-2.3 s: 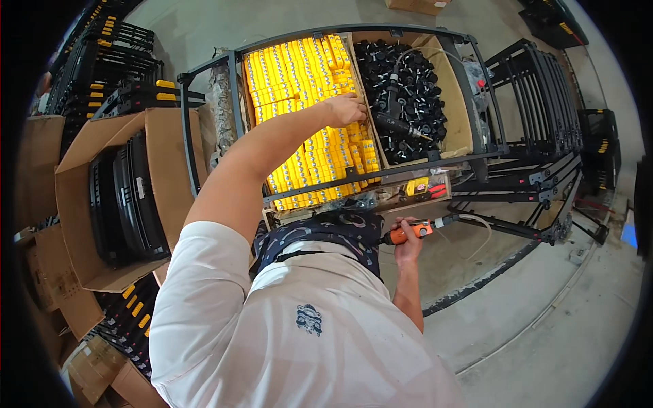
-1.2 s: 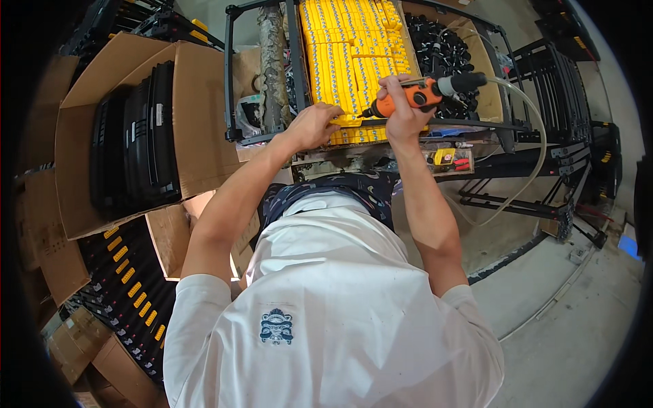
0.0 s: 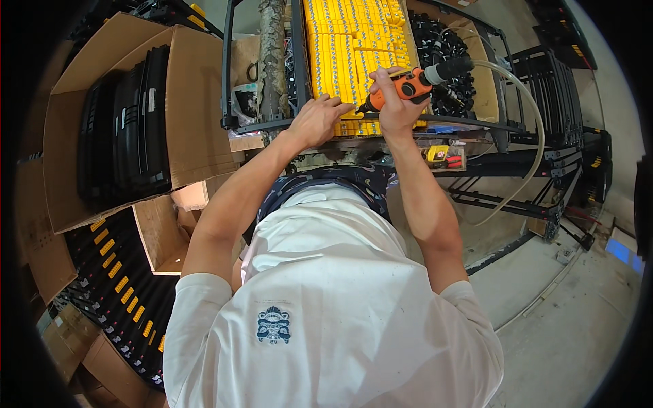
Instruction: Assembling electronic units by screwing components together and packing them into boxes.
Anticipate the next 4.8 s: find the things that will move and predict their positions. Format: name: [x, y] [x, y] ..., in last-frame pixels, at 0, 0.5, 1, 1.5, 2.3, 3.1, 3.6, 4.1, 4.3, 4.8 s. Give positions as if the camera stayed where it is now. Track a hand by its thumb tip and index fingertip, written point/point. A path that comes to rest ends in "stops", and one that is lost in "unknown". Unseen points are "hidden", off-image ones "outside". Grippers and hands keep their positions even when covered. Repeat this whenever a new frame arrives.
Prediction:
orange pneumatic screwdriver: [409, 87] [406, 86] [398, 60] [399, 75] [392, 83] [391, 80] [369, 84] stops
yellow plastic block: [347, 114] [348, 115] [347, 109] [348, 112] [349, 112] [348, 112] [329, 115] stops
left hand: [335, 119]/[349, 107] [338, 120]/[350, 107] [341, 115]/[343, 103] [341, 116]/[345, 103] [341, 117]/[343, 104] [339, 118]/[341, 107] [320, 121]/[323, 109] stops
right hand: [382, 71]/[386, 72] [376, 72]/[380, 76] [365, 58]/[370, 62] [368, 68]/[372, 73] [365, 72]/[369, 78] [361, 66]/[360, 67] [340, 76]/[346, 84] stops

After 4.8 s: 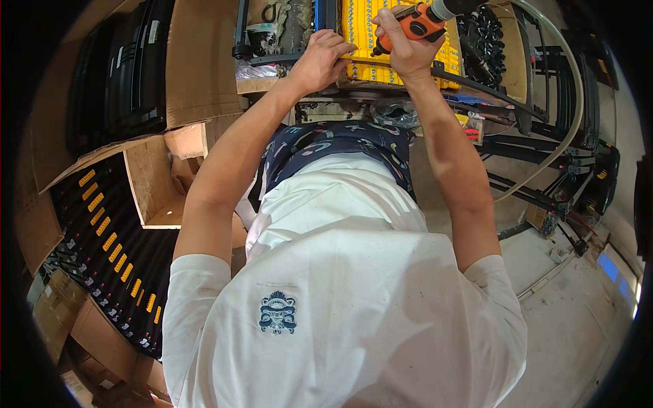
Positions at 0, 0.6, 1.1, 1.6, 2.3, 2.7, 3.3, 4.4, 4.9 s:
orange pneumatic screwdriver: [417, 23] [416, 15] [410, 21] [394, 15] [386, 24] [496, 107] [486, 207] [489, 160] [500, 95]
yellow plastic block: [360, 57] [360, 55] [360, 57] [356, 55] [352, 55] [374, 57] stops
left hand: [347, 60]/[355, 47] [348, 60]/[354, 47] [348, 60]/[354, 48] [345, 62]/[355, 48] [348, 60]/[356, 44] [380, 148]/[411, 119] [549, 229]/[550, 222] [275, 139]/[271, 139] [215, 231]/[213, 228]
right hand: [389, 8]/[392, 15] outside/[384, 3] [386, 7]/[389, 12] [356, 9]/[362, 12] [353, 6]/[358, 7] [476, 73]/[478, 76] [485, 186]/[485, 189] [485, 142]/[485, 144] [485, 68]/[486, 71]

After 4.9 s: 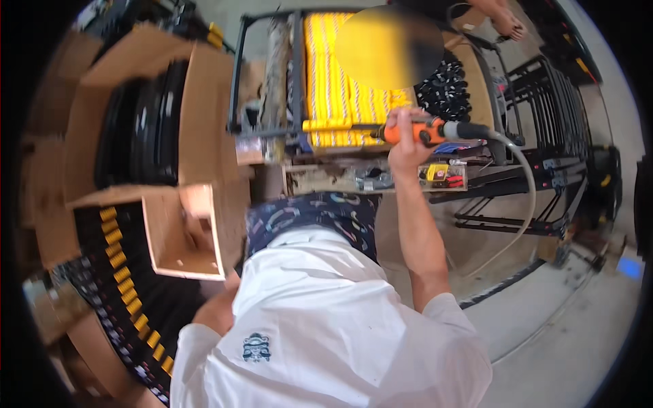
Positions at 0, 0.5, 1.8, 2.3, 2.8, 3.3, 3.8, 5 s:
orange pneumatic screwdriver: [424, 131] [386, 107] [397, 123] [379, 192] [360, 194] [366, 185] [371, 201] [378, 216]
black vented plastic cover: [171, 120] [171, 120] [171, 120] [163, 116] [171, 127] [171, 121] [151, 104] [265, 75]
left hand: [215, 283]/[214, 281] [242, 275]/[237, 273] [255, 265]/[252, 266] [182, 100]/[176, 94] [158, 118]/[153, 118] [162, 108]/[152, 107] [155, 96]/[149, 103] [285, 67]/[283, 67]
right hand: [404, 112]/[406, 114] [358, 90]/[363, 92] [370, 115]/[373, 112] [364, 183]/[369, 183] [349, 180]/[355, 181] [353, 170]/[359, 171] [358, 187]/[364, 188] [366, 205]/[370, 203]

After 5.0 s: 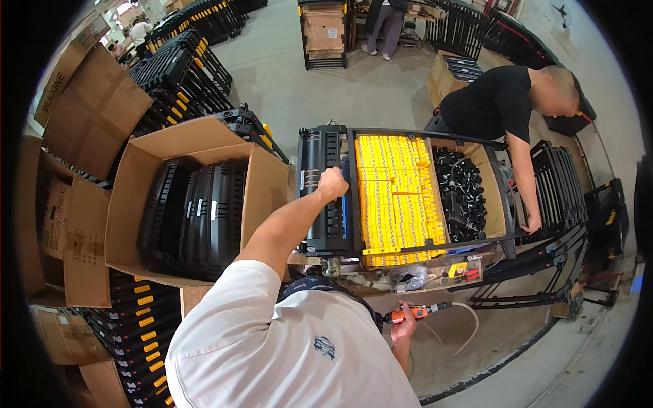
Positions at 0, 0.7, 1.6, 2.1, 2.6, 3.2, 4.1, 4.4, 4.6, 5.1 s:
orange pneumatic screwdriver: [414, 312] [418, 332] [430, 334] [457, 274] [421, 202] [451, 249] [358, 185] [333, 169] [324, 160] [313, 157]
handful of small black screws: hidden hidden hidden [280, 223] [290, 211] [358, 244] [315, 208] [303, 200] hidden hidden
left hand: [341, 183]/[338, 181] [311, 234]/[311, 232] [310, 227]/[313, 226] [278, 208]/[280, 210] [292, 191]/[296, 194] [359, 225]/[365, 231] [309, 195]/[317, 197] [300, 186]/[308, 188] [301, 188]/[307, 194] [308, 202]/[304, 206]
right hand: [405, 304]/[408, 301] [416, 328]/[415, 329] [425, 328]/[425, 329] [454, 263]/[454, 264] [400, 191]/[406, 188] [429, 238]/[430, 232] [349, 177]/[347, 171] [321, 164]/[321, 160] [312, 156]/[313, 151] [300, 159]/[301, 153]

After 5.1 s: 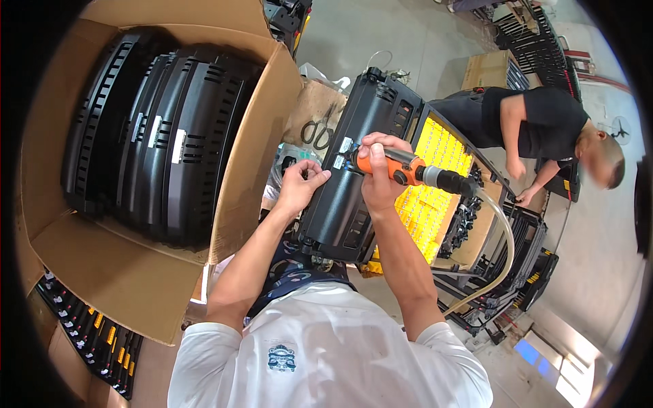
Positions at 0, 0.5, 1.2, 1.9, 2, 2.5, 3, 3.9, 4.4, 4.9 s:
orange pneumatic screwdriver: [400, 166] [394, 171] [382, 164] [437, 239] [445, 255] [464, 279] [462, 215] [430, 90] [414, 71] [415, 70]
handful of small black screws: hidden hidden hidden [286, 205] [290, 213] [367, 232] [355, 183] hidden hidden [268, 199]
left hand: [328, 175]/[320, 177] [329, 176]/[320, 177] [331, 177]/[323, 177] [288, 190]/[295, 189] [296, 198]/[303, 197] [379, 222]/[382, 220] [365, 165]/[369, 171] [302, 235]/[288, 224] [300, 220]/[289, 220] [272, 185]/[278, 188]
right hand: [374, 150]/[382, 142] [368, 151]/[374, 143] [350, 149]/[357, 144] [416, 223]/[420, 209] [425, 240]/[429, 228] [459, 267]/[460, 257] [456, 202]/[453, 190] [412, 68]/[417, 68] [391, 56]/[396, 54] [392, 54]/[394, 56]

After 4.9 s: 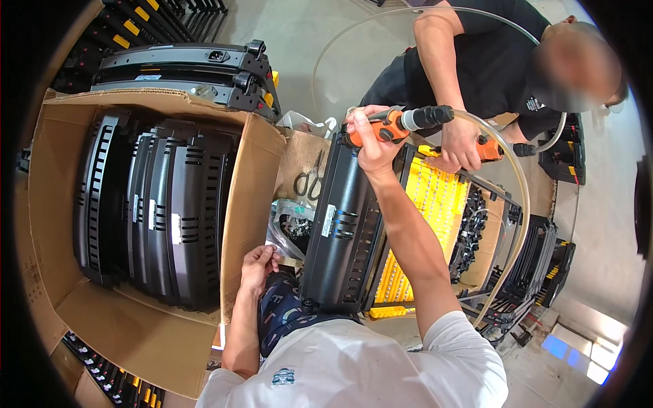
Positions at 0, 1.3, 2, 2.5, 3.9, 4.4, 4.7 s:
orange pneumatic screwdriver: [387, 126] [413, 381] [355, 322] [338, 318] [402, 365] [397, 352] [395, 346]
handful of small black screws: [268, 260] [325, 336] [272, 316] [287, 326] [350, 325] [352, 317] [343, 328]
left hand: [271, 248]/[277, 248] [333, 335]/[333, 330] [268, 307]/[276, 304] [290, 312]/[297, 310] [355, 311]/[361, 317] [354, 307]/[362, 307] [349, 317]/[357, 319]
right hand: [359, 113]/[362, 114] [412, 377]/[403, 366] [333, 311]/[334, 306] [312, 310]/[318, 303] [401, 360]/[400, 347] [386, 344]/[392, 333] [381, 336]/[387, 327]

